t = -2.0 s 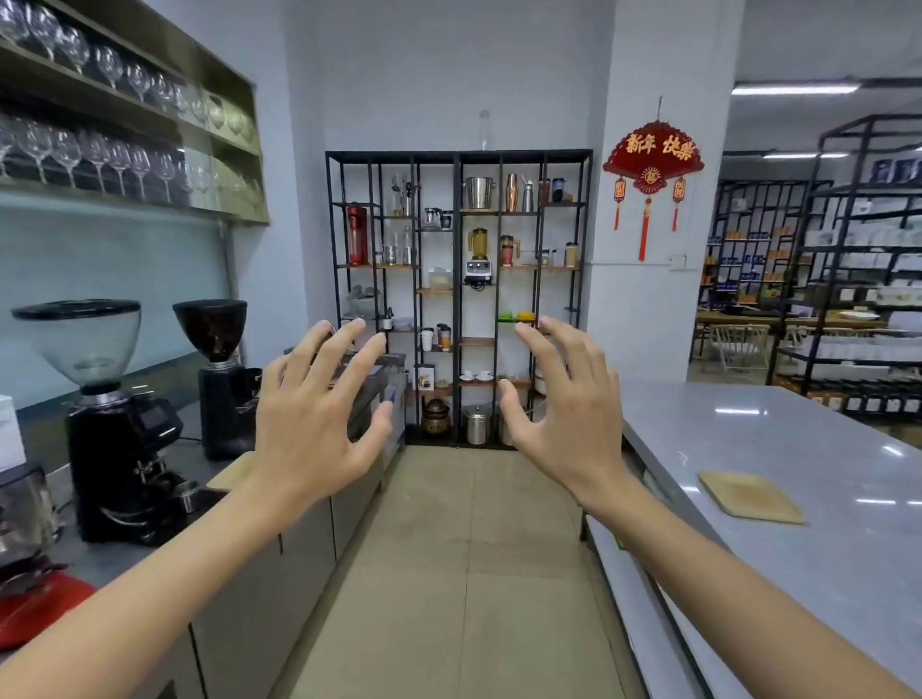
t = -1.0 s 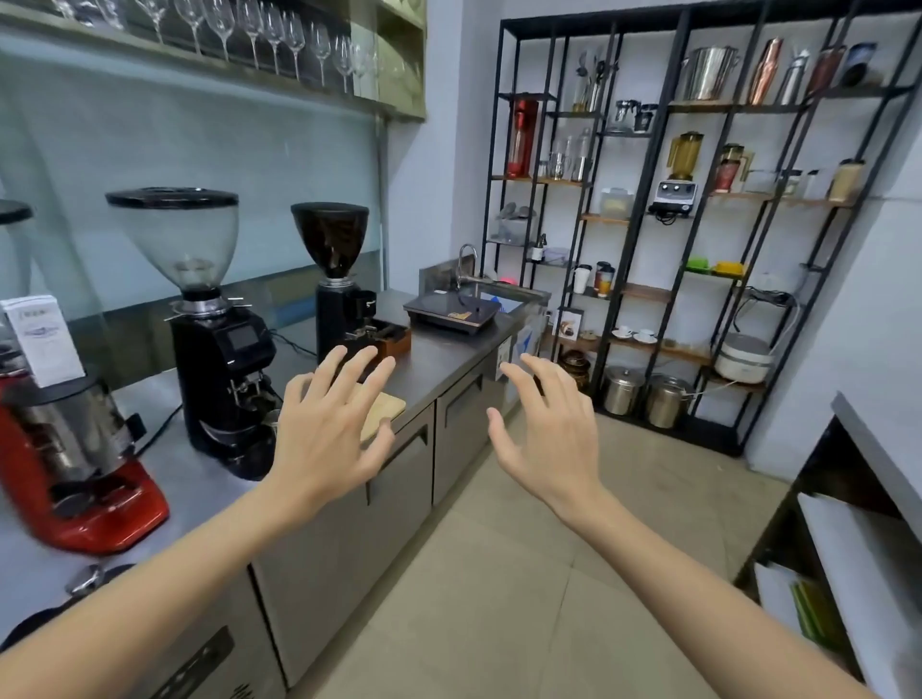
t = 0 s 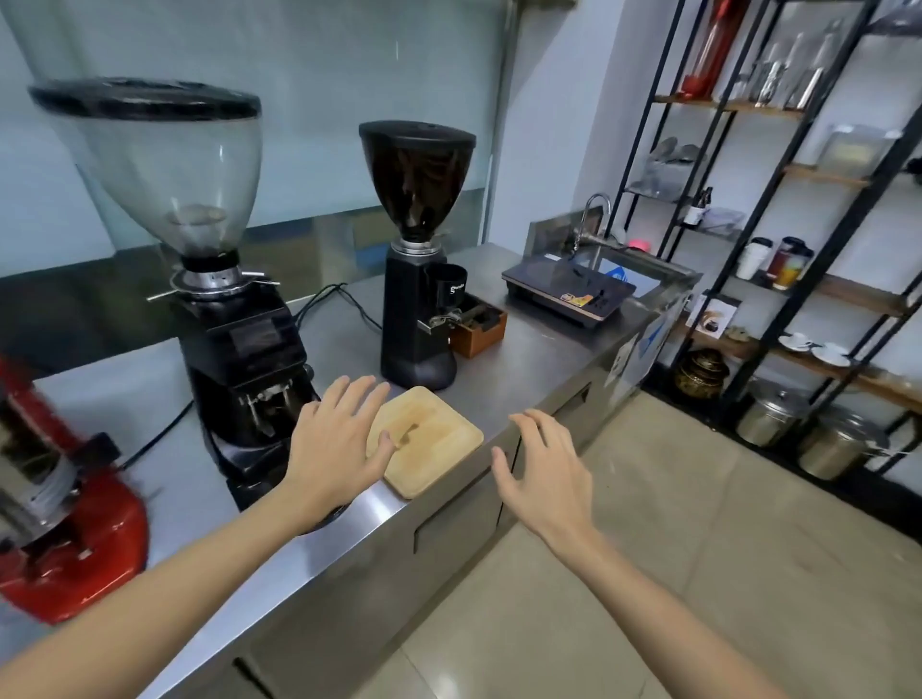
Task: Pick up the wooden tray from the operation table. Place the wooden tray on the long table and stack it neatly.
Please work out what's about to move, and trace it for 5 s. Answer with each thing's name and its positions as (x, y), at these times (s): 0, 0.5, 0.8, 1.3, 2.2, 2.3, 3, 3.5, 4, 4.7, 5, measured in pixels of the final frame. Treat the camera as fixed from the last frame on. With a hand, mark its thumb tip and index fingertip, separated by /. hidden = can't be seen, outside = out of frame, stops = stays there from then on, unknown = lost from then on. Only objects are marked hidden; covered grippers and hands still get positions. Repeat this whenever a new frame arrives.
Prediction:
large stained wooden tray: (419, 440) (419, 440) (419, 440) (418, 438) (431, 430) (435, 428) (518, 441) (636, 486) (815, 591) outside outside
left hand: (385, 437)/(379, 400) (396, 400)/(380, 382) (385, 411)/(367, 393) (380, 422)/(362, 420) (408, 388)/(383, 406) (414, 386)/(388, 404) (524, 399)/(491, 401) (657, 443)/(612, 433) (851, 539)/(783, 511) outside outside
right hand: (499, 451)/(511, 422) (488, 412)/(497, 396) (477, 419)/(488, 408) (458, 433)/(476, 430) (458, 435)/(471, 436) (460, 437)/(472, 433) (535, 454)/(559, 460) (653, 512)/(683, 524) (850, 635)/(891, 660) outside outside

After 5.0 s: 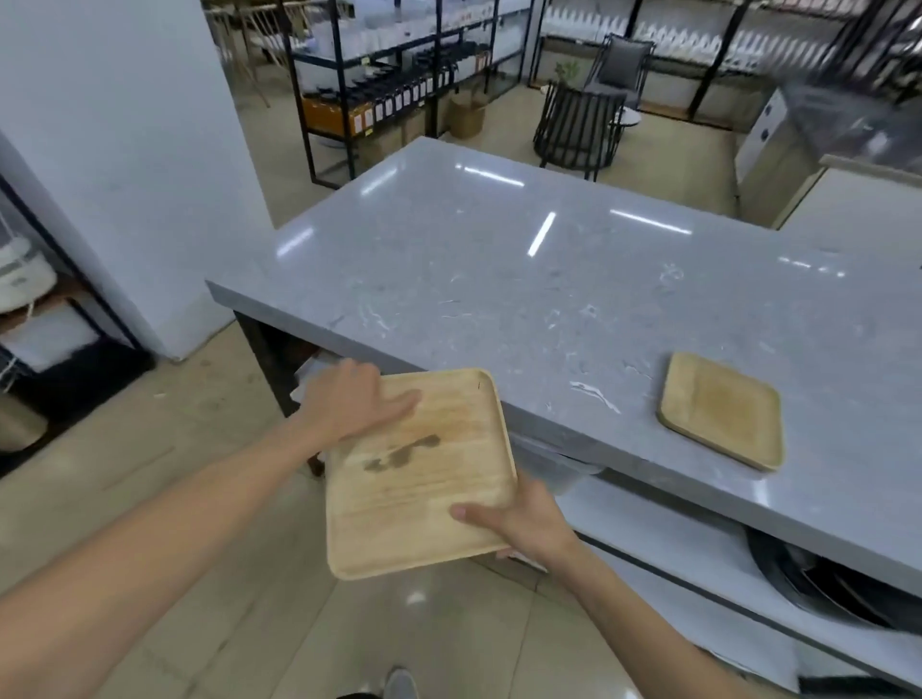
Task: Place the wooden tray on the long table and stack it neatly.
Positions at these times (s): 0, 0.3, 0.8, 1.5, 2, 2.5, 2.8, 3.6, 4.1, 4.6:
large stained wooden tray: (419, 473) (489, 411) (571, 344) (567, 338) (564, 344) stops
small wooden tray: (722, 409) (722, 409) (722, 409) (722, 409) (722, 409) (722, 409) (722, 409) (719, 411) (714, 392) (649, 352)
left hand: (422, 395)/(361, 405) (498, 347)/(444, 345) (582, 297)/(536, 295) (577, 290)/(549, 292) (573, 290)/(558, 294) (566, 294)/(555, 296) (592, 291)/(585, 289) (717, 373)/(694, 361) (718, 354)/(688, 349) (648, 313)/(620, 310)
right hand: (453, 511)/(476, 478) (514, 447)/(541, 428) (591, 372)/(614, 371) (582, 360)/(611, 374) (579, 363)/(612, 383) (581, 362)/(627, 379) (644, 376)/(653, 393) (743, 432)/(782, 456) (730, 409)/(758, 437) (666, 366)/(694, 389)

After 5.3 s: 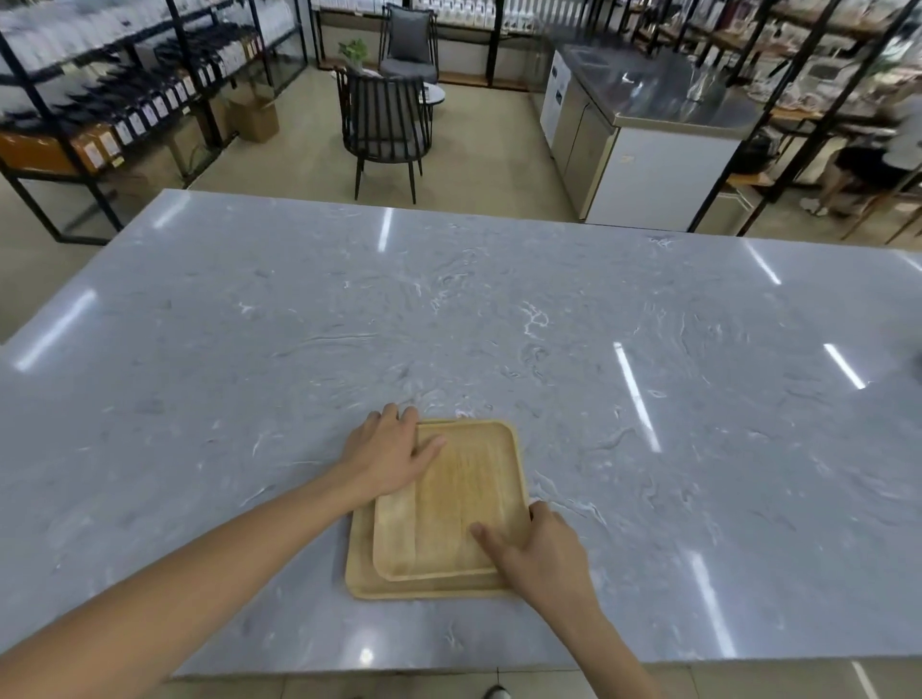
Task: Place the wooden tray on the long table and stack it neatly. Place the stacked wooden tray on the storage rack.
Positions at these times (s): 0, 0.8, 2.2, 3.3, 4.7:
large stained wooden tray: (436, 519) (436, 519) (425, 503) outside hidden
small wooden tray: (449, 499) (441, 503) (427, 493) outside hidden
left hand: (441, 439)/(408, 430) (436, 446)/(407, 427) (413, 423)/(363, 421) outside unknown
right hand: (473, 520)/(518, 523) (464, 530)/(517, 525) (463, 507)/(501, 514) outside/(81, 645) unknown

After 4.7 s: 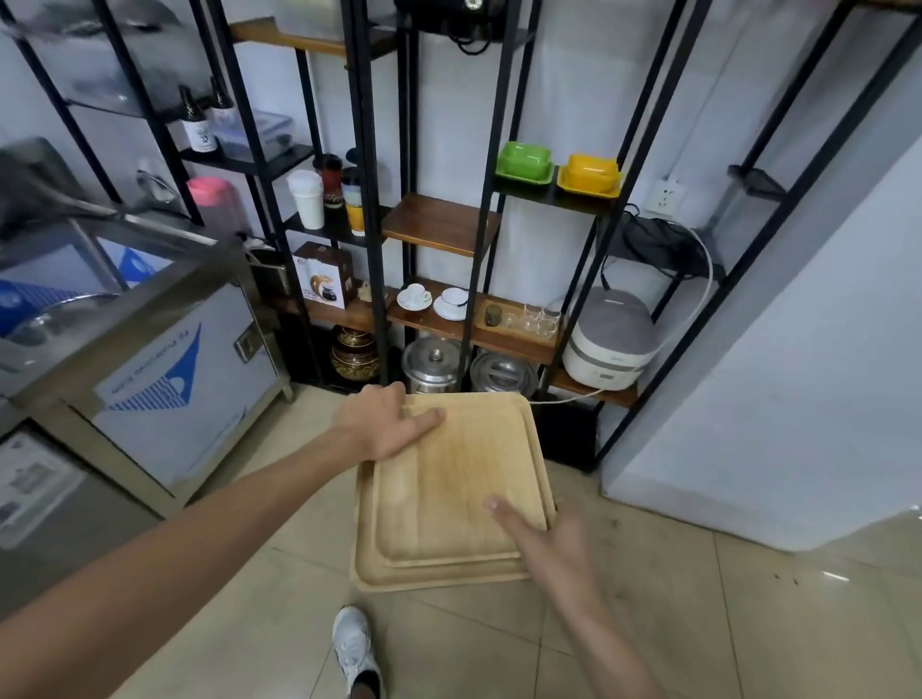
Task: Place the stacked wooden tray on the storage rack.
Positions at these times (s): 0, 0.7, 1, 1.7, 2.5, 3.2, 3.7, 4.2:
large stained wooden tray: (452, 493) (387, 319) (401, 282) (426, 236) (434, 225) (432, 228) (438, 224) (438, 221)
small wooden tray: (458, 483) (391, 308) (405, 273) (430, 227) (436, 218) (434, 221) (440, 217) (440, 214)
left hand: (445, 412)/(398, 420) (387, 265)/(368, 266) (401, 233)/(383, 237) (427, 198)/(417, 204) (437, 193)/(427, 200) (433, 194)/(423, 202) (437, 194)/(434, 191) (436, 189)/(435, 184)
right hand: (489, 503)/(514, 507) (414, 314)/(428, 323) (424, 278)/(438, 285) (448, 230)/(461, 241) (449, 225)/(475, 234) (447, 232)/(471, 240) (453, 229)/(477, 234) (454, 231)/(477, 233)

